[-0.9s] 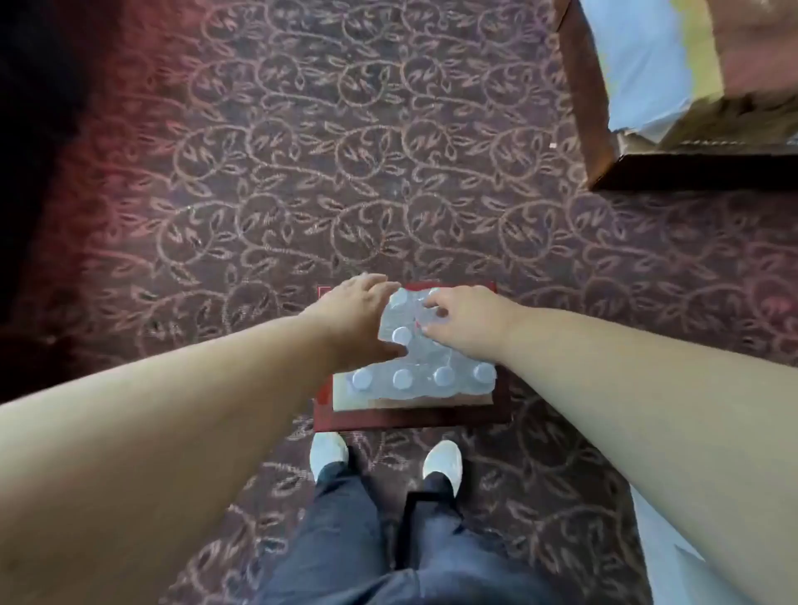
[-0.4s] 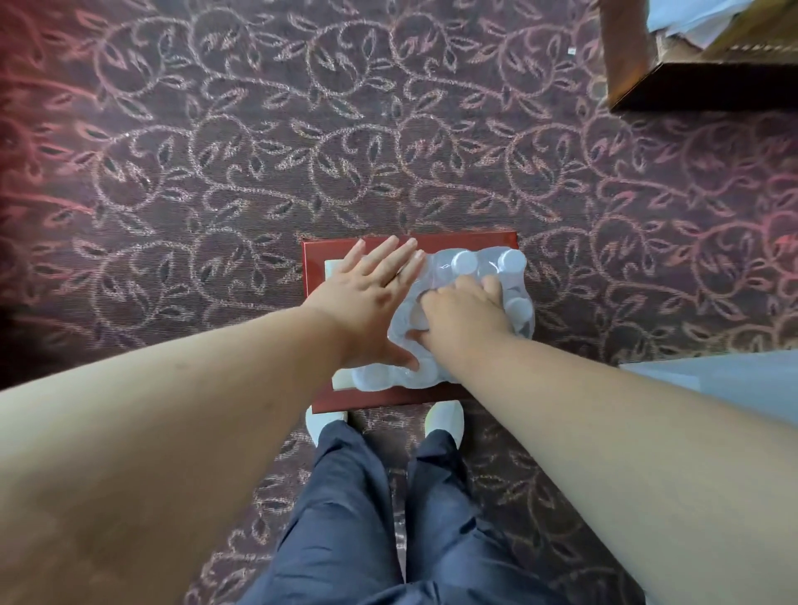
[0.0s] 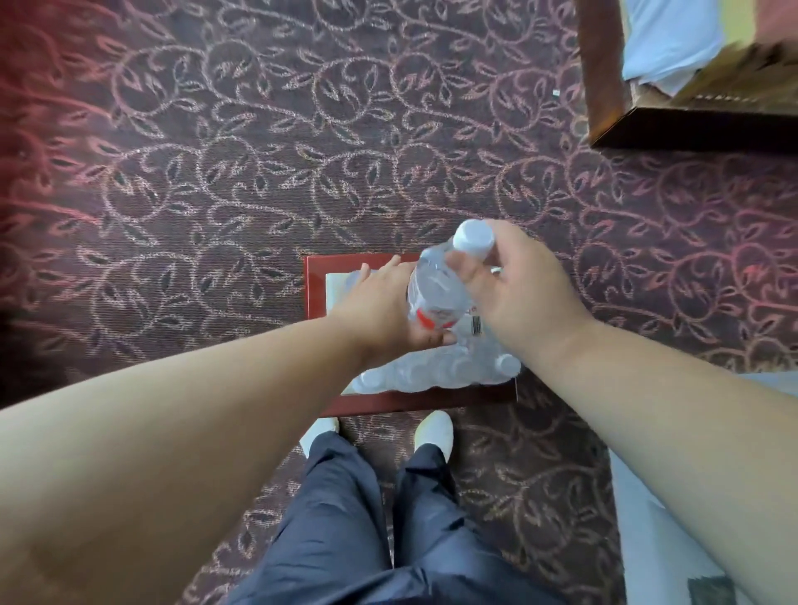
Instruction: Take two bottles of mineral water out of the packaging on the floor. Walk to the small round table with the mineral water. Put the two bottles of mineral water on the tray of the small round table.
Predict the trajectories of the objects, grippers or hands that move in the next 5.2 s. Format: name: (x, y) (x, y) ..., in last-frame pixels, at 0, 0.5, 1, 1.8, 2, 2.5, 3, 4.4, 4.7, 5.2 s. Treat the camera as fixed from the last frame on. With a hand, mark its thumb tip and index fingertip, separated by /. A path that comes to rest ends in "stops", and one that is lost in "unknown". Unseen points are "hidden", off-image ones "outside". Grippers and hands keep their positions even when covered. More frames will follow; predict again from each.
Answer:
clear water bottle with red and white label: (444, 284) (400, 300) (405, 305) (402, 308) (402, 306) (404, 314) (331, 333) hidden hidden hidden
clear water bottle with red and white label: hidden hidden hidden (501, 294) (469, 300) (456, 316) (427, 308) hidden hidden hidden
left hand: (459, 339)/(433, 267) (428, 303)/(403, 307) (428, 299)/(386, 291) (424, 300)/(374, 288) (428, 297)/(380, 288) (431, 309)/(395, 303) (364, 328)/(360, 289) unknown
right hand: (442, 249)/(454, 246) (430, 242)/(426, 252) (459, 346)/(440, 309) (544, 191)/(552, 170) (486, 195)/(477, 194) (430, 288)/(470, 296) (417, 265)/(389, 278) unknown

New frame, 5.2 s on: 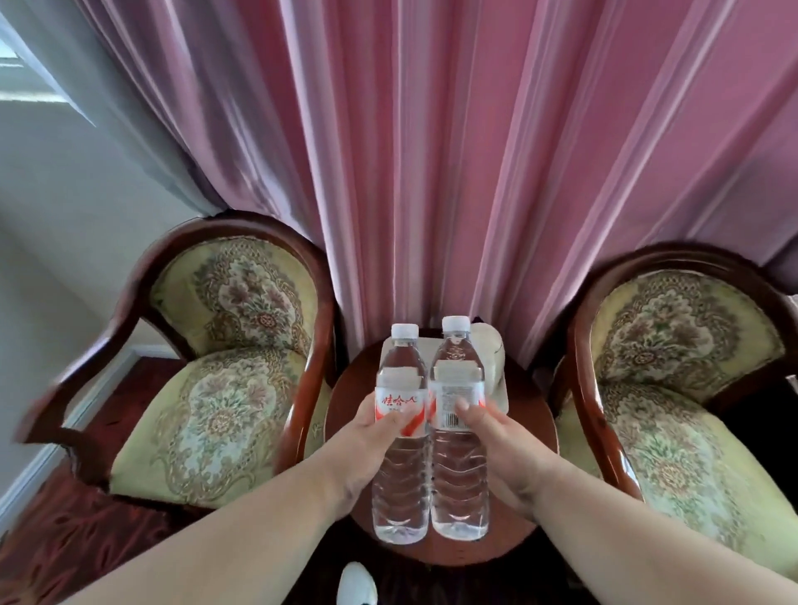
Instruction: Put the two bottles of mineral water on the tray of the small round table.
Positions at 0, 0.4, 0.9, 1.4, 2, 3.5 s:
clear water bottle with red and white label: (401, 433) (394, 323) stops
clear water bottle with red and white label: (459, 428) (428, 322) (423, 323) stops
left hand: (422, 401)/(414, 384) (405, 323)/(398, 305) (407, 333)/(402, 313) (404, 336)/(392, 311) (405, 338)/(387, 303) (404, 338)/(392, 302)
right hand: (452, 402)/(437, 390) (418, 325)/(417, 303) (414, 332)/(423, 309) (413, 335)/(426, 309) (430, 336)/(419, 310) (411, 340)/(426, 314)

